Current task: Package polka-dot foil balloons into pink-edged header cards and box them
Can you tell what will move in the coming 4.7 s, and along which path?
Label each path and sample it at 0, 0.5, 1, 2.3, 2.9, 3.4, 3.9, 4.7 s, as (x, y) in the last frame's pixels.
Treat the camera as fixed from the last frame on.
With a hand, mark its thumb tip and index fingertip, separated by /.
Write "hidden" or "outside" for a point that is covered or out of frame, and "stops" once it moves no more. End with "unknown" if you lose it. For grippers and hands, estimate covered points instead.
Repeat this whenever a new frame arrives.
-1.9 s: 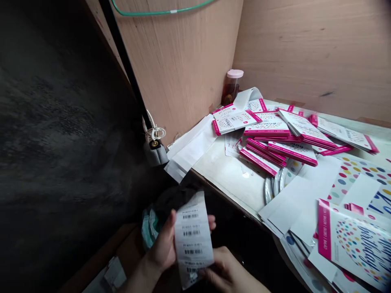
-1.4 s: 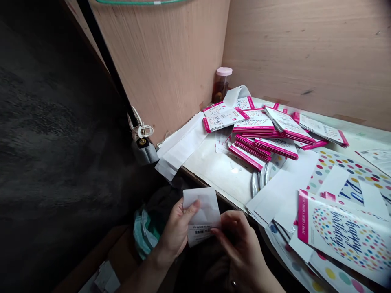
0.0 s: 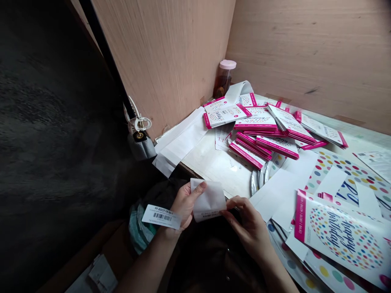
short barcode label backing strip: (208, 200) (207, 202) (211, 192) (212, 198) (210, 198) (210, 197) (212, 188) (205, 194)
barcode sticker: (161, 216) (164, 220) (173, 208) (167, 218) (166, 218) (165, 216) (176, 199) (164, 215)
barcode sticker: hidden hidden (160, 236) (154, 250) (153, 248) (152, 244) (168, 226) (150, 246)
barcode sticker: hidden hidden hidden hidden hidden (210, 213) (159, 246) (143, 263)
left hand: (207, 184)/(210, 186) (211, 188)/(210, 187) (214, 176)/(212, 179) (215, 185)/(213, 185) (212, 183)/(211, 186) (208, 182)/(208, 183) (211, 167)/(210, 172) (211, 185)/(210, 183)
right hand: (228, 212)/(228, 209) (234, 227)/(223, 221) (187, 233)/(192, 230) (233, 210)/(226, 204) (232, 210)/(225, 205) (233, 235)/(223, 229) (178, 241)/(182, 251) (223, 206)/(216, 202)

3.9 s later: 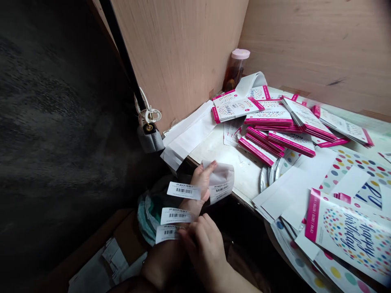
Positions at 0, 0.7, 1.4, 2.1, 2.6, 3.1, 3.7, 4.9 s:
short barcode label backing strip: (221, 181) (213, 188) (209, 185) hidden hidden hidden hidden hidden
long barcode label strip: hidden hidden hidden (184, 150) (207, 141) (226, 134) stops
barcode sticker: (184, 190) (172, 205) (183, 224) (162, 136) (175, 139) (186, 143) (284, 220) (333, 252)
barcode sticker: (176, 216) (159, 232) (162, 246) (146, 156) (160, 158) (173, 160) hidden (304, 233)
barcode sticker: (168, 234) (153, 247) (146, 255) (135, 171) (150, 170) (163, 169) hidden (283, 216)
barcode sticker: hidden hidden (179, 189) (160, 115) (175, 120) (187, 124) (303, 194) (352, 225)
stack of pink-edged header cards: (352, 234) (352, 234) (352, 234) (352, 234) (352, 234) (352, 234) (356, 237) (371, 242)
stack of pink-edged header cards: (237, 107) (237, 107) (237, 107) (236, 95) (236, 93) (215, 107) stops
left hand: (220, 161)/(219, 166) (220, 178)/(218, 177) (223, 190)/(217, 187) (195, 113)/(192, 111) unknown
right hand: (186, 230)/(190, 240) (231, 200)/(225, 195) (202, 189)/(211, 181) (210, 98)/(210, 105) (233, 101)/(228, 92) (238, 134)/(230, 120) outside outside

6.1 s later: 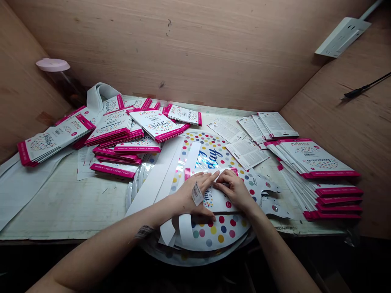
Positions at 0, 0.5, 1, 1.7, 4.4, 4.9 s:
barcode sticker: (186, 228) (194, 222) (193, 221) (194, 218) hidden hidden
barcode sticker: (167, 231) (174, 226) (174, 224) (174, 223) hidden hidden
barcode sticker: (144, 232) (151, 229) (151, 228) (151, 226) hidden hidden
barcode sticker: (197, 194) (200, 189) (239, 200) (222, 175) hidden hidden
left hand: (216, 221)/(220, 172) (219, 201)/(223, 172) (218, 202)/(221, 166) (218, 202)/(219, 163) unknown
right hand: (215, 183)/(218, 187) (215, 171)/(211, 163) (239, 196)/(237, 200) (215, 178)/(225, 161) (258, 124)/(267, 121) (266, 123)/(272, 120)

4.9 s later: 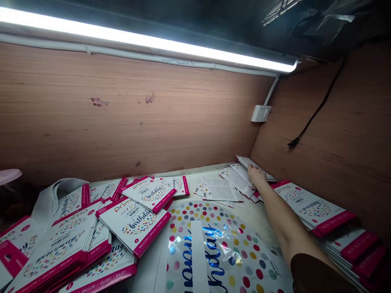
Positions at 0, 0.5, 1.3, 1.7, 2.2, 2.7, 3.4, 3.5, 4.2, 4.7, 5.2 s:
stack of pink-edged header cards: (255, 168) (225, 214) outside outside outside outside outside outside outside outside outside
single pink-edged header card: (221, 190) (219, 190) (215, 188) (229, 211) hidden hidden hidden hidden hidden hidden hidden
right hand: (247, 173)/(250, 170) (259, 217)/(243, 207) (226, 200)/(221, 190) (247, 217)/(239, 210) outside (228, 286)/(235, 269) (204, 282)/(197, 285) outside outside outside outside

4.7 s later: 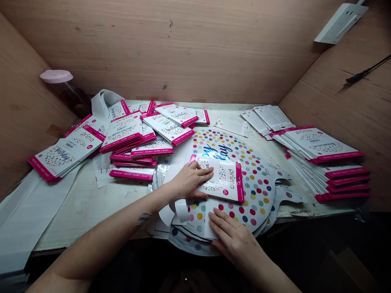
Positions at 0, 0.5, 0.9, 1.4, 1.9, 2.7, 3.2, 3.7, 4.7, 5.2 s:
barcode sticker: (182, 210) (182, 206) (182, 206) (178, 204) (185, 206) (194, 200) (216, 186) hidden hidden hidden
barcode sticker: (166, 215) (167, 209) (168, 209) (167, 207) (170, 209) (177, 202) (177, 202) (175, 203) hidden hidden
barcode sticker: (144, 218) (146, 213) (146, 214) (148, 211) (149, 213) (156, 210) (157, 209) (155, 211) (164, 186) hidden
stack of pink-edged header cards: (218, 179) (218, 179) (218, 179) (217, 179) (218, 180) (224, 182) (217, 178) (217, 179) (210, 181) (190, 151)
left hand: (208, 200)/(215, 176) (208, 201)/(214, 177) (208, 200)/(214, 178) (209, 199)/(217, 164) (213, 195)/(218, 162) (212, 181)/(217, 156) (211, 189)/(216, 153) (213, 191)/(215, 153) (217, 180)/(214, 162) unknown
right hand: (216, 236)/(206, 223) (217, 238)/(207, 223) (223, 211)/(215, 211) (217, 173)/(218, 177) (216, 173)/(219, 177) (201, 195)/(192, 193) (219, 185)/(216, 185) (215, 172)/(215, 171) (222, 202)/(224, 184) (267, 128)/(266, 128)

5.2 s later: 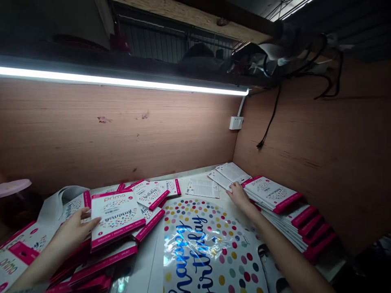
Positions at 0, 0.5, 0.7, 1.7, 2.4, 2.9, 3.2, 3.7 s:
stack of pink-edged header cards: (162, 240) (136, 206) stops
stack of pink-edged header cards: (222, 180) (222, 180) (222, 180) (222, 180) (226, 174) (223, 173) (219, 169) (217, 289)
white paper strip: hidden (178, 231) (201, 260) (200, 292) (190, 246) stops
right hand: (230, 189)/(229, 188) outside/(164, 272) (203, 265)/(198, 243) (196, 269)/(210, 277) (229, 175)/(229, 168) (226, 184)/(225, 182) (229, 174)/(225, 173) outside/(227, 275)

